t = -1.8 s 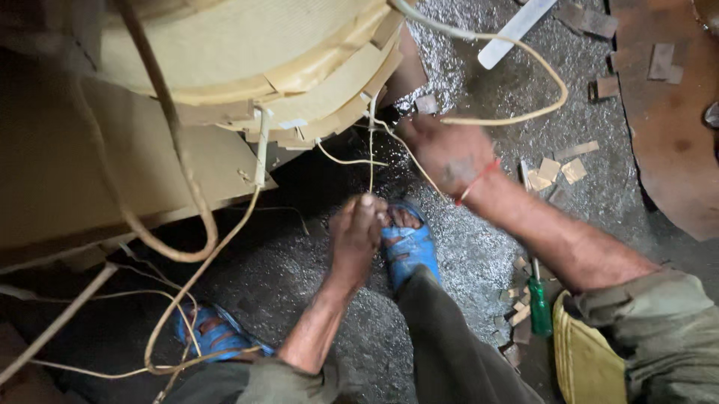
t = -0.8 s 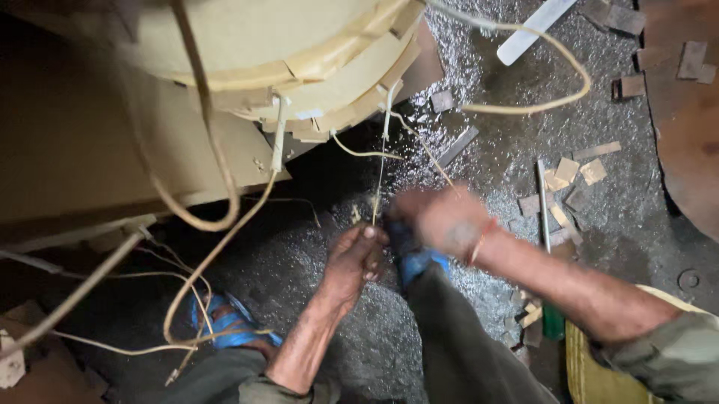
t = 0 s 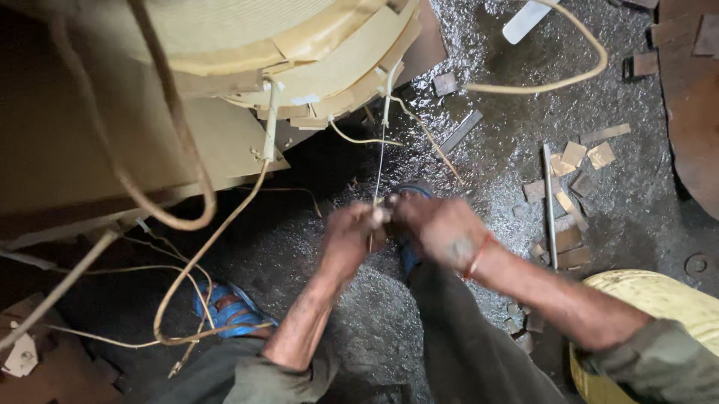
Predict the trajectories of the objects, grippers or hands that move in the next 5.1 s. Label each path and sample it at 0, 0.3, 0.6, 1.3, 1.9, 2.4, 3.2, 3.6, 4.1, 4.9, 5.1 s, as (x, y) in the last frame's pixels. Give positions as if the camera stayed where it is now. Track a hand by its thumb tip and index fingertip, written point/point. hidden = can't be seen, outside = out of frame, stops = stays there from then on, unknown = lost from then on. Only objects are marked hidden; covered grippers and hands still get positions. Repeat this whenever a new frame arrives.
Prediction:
small steel knife: hidden hidden hidden (362, 186) (363, 147) hidden hidden (359, 268) (434, 236) (436, 123) (427, 118)
thin paper-covered lead wire: (380, 174) (381, 178) (368, 160) stops
short paper-covered lead wire: (362, 141) (362, 141) (362, 141) (362, 141) (314, 154) (310, 139) (311, 175) (306, 154) stops
thin paper-covered lead wire: (433, 143) (433, 143) (433, 143) (433, 143) (433, 143) (433, 143) (433, 143) (433, 143) (433, 143) (383, 155) (388, 156)
left hand: (383, 210)/(392, 219) (372, 255)/(379, 262) (361, 202)/(362, 196) (327, 154)/(330, 134) (321, 169)/(344, 170) (317, 156)/(330, 164) (318, 182)/(335, 193) (355, 261)/(362, 266) (352, 223)/(364, 242) (359, 128)/(362, 126) (368, 128)/(371, 120)
right hand: (411, 209)/(406, 204) (409, 256)/(403, 246) (450, 233)/(453, 237) (370, 206)/(373, 201) (414, 165)/(394, 145) (349, 136)/(344, 123) (358, 183)/(336, 153) (412, 278)/(386, 266) (450, 249)/(445, 233) (451, 146)/(449, 129) (435, 141)/(432, 128)

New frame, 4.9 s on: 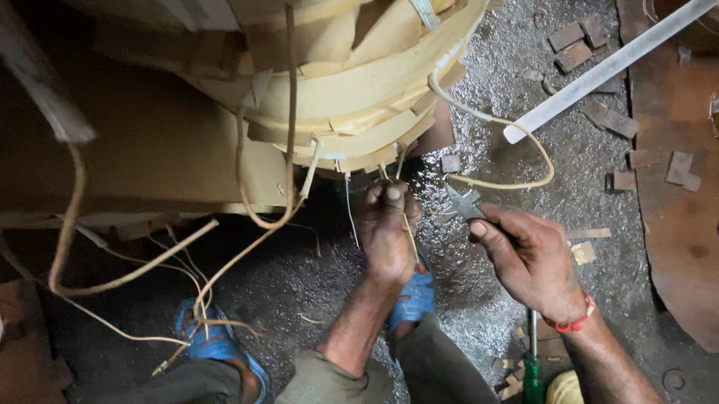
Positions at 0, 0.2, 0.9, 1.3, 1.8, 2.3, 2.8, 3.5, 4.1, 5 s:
small steel knife: (464, 204) (455, 197) (445, 215) (452, 207) (425, 238) (440, 233) (401, 195) (439, 228) (471, 257) (416, 308)
thin paper-covered lead wire: (406, 219) (410, 221) (400, 212) (415, 208) (397, 225) (408, 228) (390, 190) (393, 220) (409, 226) (405, 236)
left hand: (390, 193)/(393, 192) (400, 196)/(403, 188) (378, 180)/(382, 182) (383, 187)/(383, 185) (395, 196)/(396, 192) (394, 195)/(399, 199) (388, 201)/(402, 209) (424, 275)/(430, 285) (383, 171)/(396, 161) (376, 321)/(386, 322)
right hand: (476, 229)/(475, 211) (460, 219)/(458, 205) (418, 249)/(417, 248) (456, 227)/(468, 233) (403, 257)/(405, 254) (415, 259)/(420, 255) (431, 207)/(415, 182) (430, 238)/(407, 215) (481, 272)/(485, 256) (467, 317)/(438, 298)

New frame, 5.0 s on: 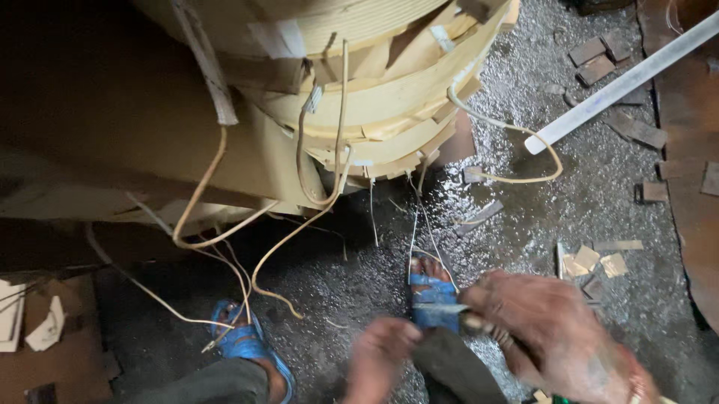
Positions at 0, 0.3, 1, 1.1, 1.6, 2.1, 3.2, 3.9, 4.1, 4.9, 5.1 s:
small steel knife: (445, 307) (373, 218) (460, 279) (445, 279) (403, 241) (368, 313) (383, 328) hidden hidden hidden hidden
long paper-covered lead wire: (281, 242) (264, 257) (317, 297) (317, 296) (336, 283) (305, 321) (340, 307) (335, 291) (346, 295) (344, 290) (339, 301)
left hand: (402, 327)/(412, 329) (263, 275)/(300, 269) (341, 308)/(354, 289) (343, 303)/(366, 295) (354, 307)/(381, 321) (322, 359)/(358, 352) (338, 194)/(352, 194) (335, 210)/(338, 187) (344, 208)/(346, 184) (334, 246)/(355, 254) (335, 274)/(352, 283)
right hand: (495, 317)/(466, 297) (381, 230)/(387, 225) (467, 307)/(456, 301) (455, 306)/(447, 299) (368, 280)/(381, 274) (329, 301)/(328, 287) (343, 341)/(354, 342) (366, 232)/(348, 188) (357, 197)/(355, 174) (366, 215)/(361, 191) (373, 251)/(358, 222)

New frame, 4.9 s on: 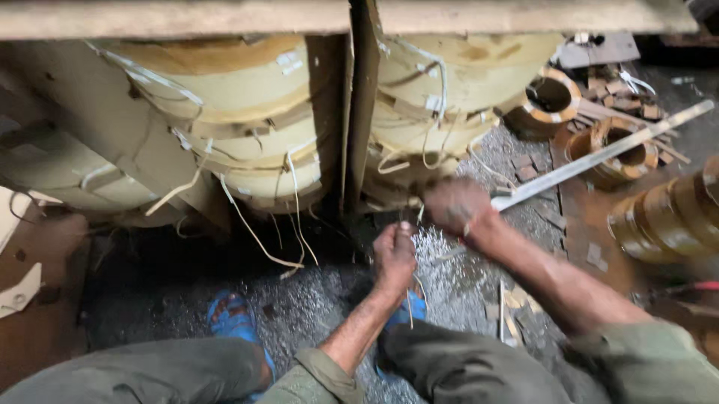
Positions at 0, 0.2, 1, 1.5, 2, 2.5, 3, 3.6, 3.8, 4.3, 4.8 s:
small steel knife: hidden hidden hidden (420, 298) (419, 294) (425, 252) (425, 303) (425, 369) (443, 346) (484, 292) (520, 244)
long paper-covered lead wire: (407, 252) (407, 256) (410, 254) (410, 260) (409, 253) (408, 263) (407, 262) (413, 259) (424, 221) stops
curved paper-covered lead wire: (506, 183) (506, 183) (506, 183) (506, 183) (506, 183) (506, 183) (506, 183) (506, 183) (506, 183) (493, 202) (480, 221)
left hand: (404, 225)/(413, 234) (404, 241)/(414, 248) (411, 294)/(422, 302) (412, 303)/(416, 315) (413, 322)/(417, 327) (395, 263)/(403, 265) (425, 382)/(421, 381) (411, 282)/(415, 292) (415, 396)/(410, 397) (463, 193)/(463, 203) (483, 179)/(491, 188)
right hand: (429, 209)/(424, 197) (432, 228)/(419, 214) (427, 261)/(428, 251) (444, 295)/(432, 284) (437, 317)/(429, 308) (456, 278)/(434, 247) (464, 353)/(465, 351) (470, 393)/(444, 356) (471, 392)/(449, 352) (534, 179)/(515, 193) (498, 236)/(484, 246)

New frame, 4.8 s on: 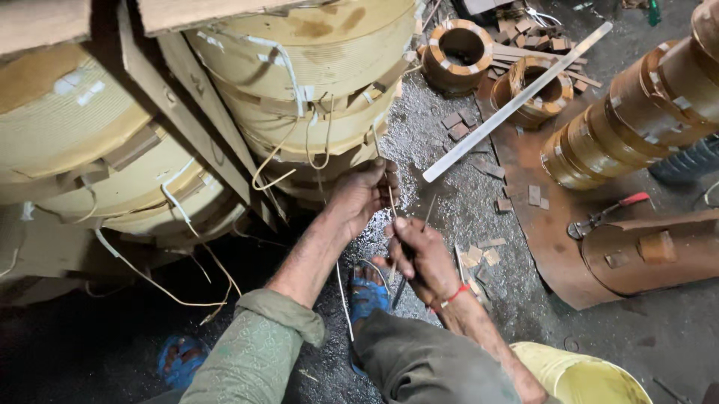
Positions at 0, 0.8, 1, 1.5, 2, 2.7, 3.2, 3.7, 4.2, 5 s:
small steel knife: (426, 222) (431, 198) hidden hidden hidden hidden hidden hidden hidden hidden
curved paper-covered lead wire: (392, 204) (370, 209) (365, 212) (364, 232) (364, 201) (349, 230) (346, 241) (353, 227) (367, 244) (359, 230)
left hand: (380, 162)/(392, 169) (371, 180)/(379, 177) (371, 183)/(378, 173) (368, 188)/(370, 186) (361, 205)/(372, 214) (343, 250)/(355, 267) (352, 275)/(357, 294) (361, 236)/(344, 230) (375, 225)/(374, 241) (360, 241)/(369, 257)
right hand: (403, 220)/(393, 233) (424, 209)/(424, 217) (405, 202)/(391, 179) (399, 178)/(394, 173) (395, 211)/(386, 192) (374, 241)/(372, 226) (378, 268)/(367, 256) (417, 388)/(390, 350) (424, 373)/(406, 345) (394, 256)/(389, 240)

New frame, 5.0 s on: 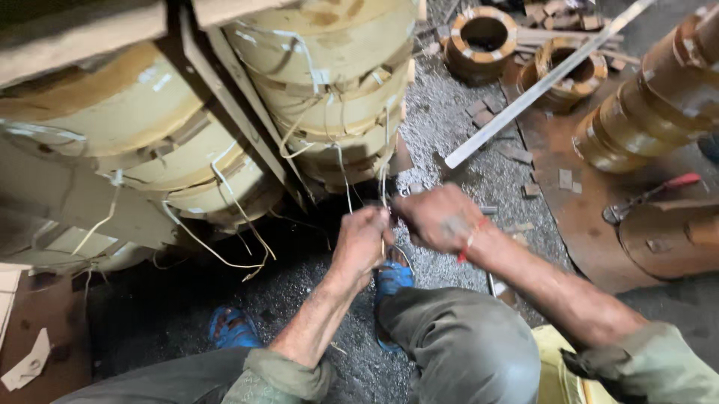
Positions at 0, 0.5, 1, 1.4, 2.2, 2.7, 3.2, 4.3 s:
small steel knife: hidden hidden (382, 307) (408, 287) (386, 258) (396, 257) (494, 162) (422, 161)
looped paper-covered lead wire: (342, 142) (342, 142) (342, 142) (342, 142) (343, 141) (354, 154) (350, 177) (355, 176)
left hand: (385, 214)/(393, 229) (412, 307)/(418, 320) (398, 142)/(397, 157) (377, 306)/(382, 318) (344, 141)/(351, 150) (355, 167)/(368, 152) (326, 142)/(354, 142) (392, 121)/(394, 110)
right hand: (416, 227)/(411, 213) (424, 294)/(421, 277) (425, 355)/(410, 313) (441, 329)/(435, 296) (400, 278)/(402, 268) (404, 269)/(404, 253) (452, 173)/(468, 157) (410, 174)/(414, 176)

